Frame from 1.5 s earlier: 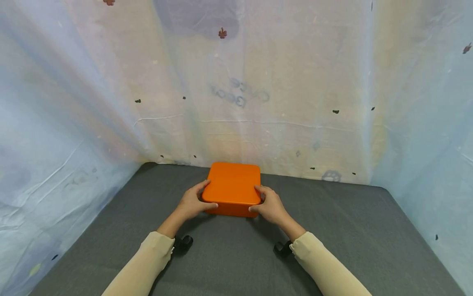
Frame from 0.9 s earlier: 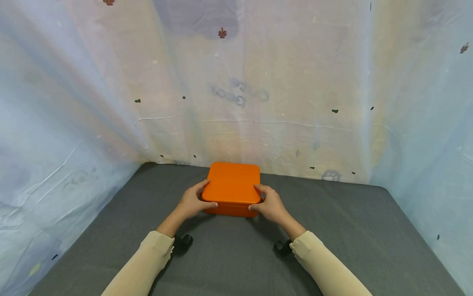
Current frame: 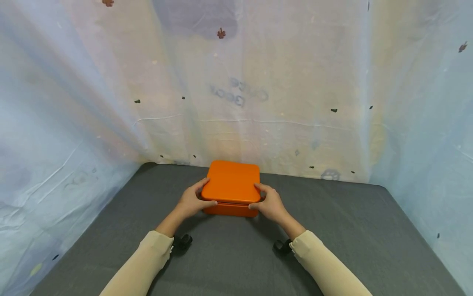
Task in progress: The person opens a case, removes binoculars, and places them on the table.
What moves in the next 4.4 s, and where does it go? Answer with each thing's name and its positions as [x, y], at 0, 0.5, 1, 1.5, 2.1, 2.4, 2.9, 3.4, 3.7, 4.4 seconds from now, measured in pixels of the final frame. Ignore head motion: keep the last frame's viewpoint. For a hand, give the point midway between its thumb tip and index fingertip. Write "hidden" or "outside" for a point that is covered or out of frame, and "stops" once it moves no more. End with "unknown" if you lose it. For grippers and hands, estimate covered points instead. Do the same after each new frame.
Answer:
orange square case lid: [232, 181] [232, 181] [232, 181] [232, 179] [233, 176] [235, 175] [238, 173] [244, 173] [248, 173] [258, 172]
left hand: [210, 190] [210, 190] [210, 189] [210, 187] [210, 184] [211, 183] [216, 181] [219, 181] [223, 181] [232, 180]
right hand: [249, 195] [249, 194] [249, 194] [249, 193] [250, 190] [252, 188] [257, 187] [262, 187] [267, 187] [278, 185]

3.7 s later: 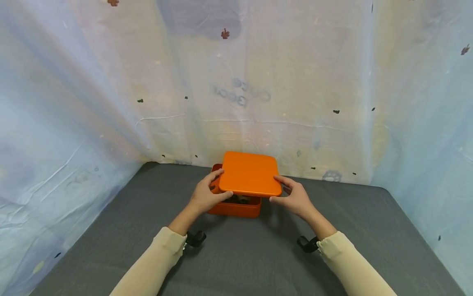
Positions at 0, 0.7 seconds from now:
orange square case lid: [250, 173] [260, 172]
left hand: [225, 181] [234, 180]
right hand: [269, 187] [280, 186]

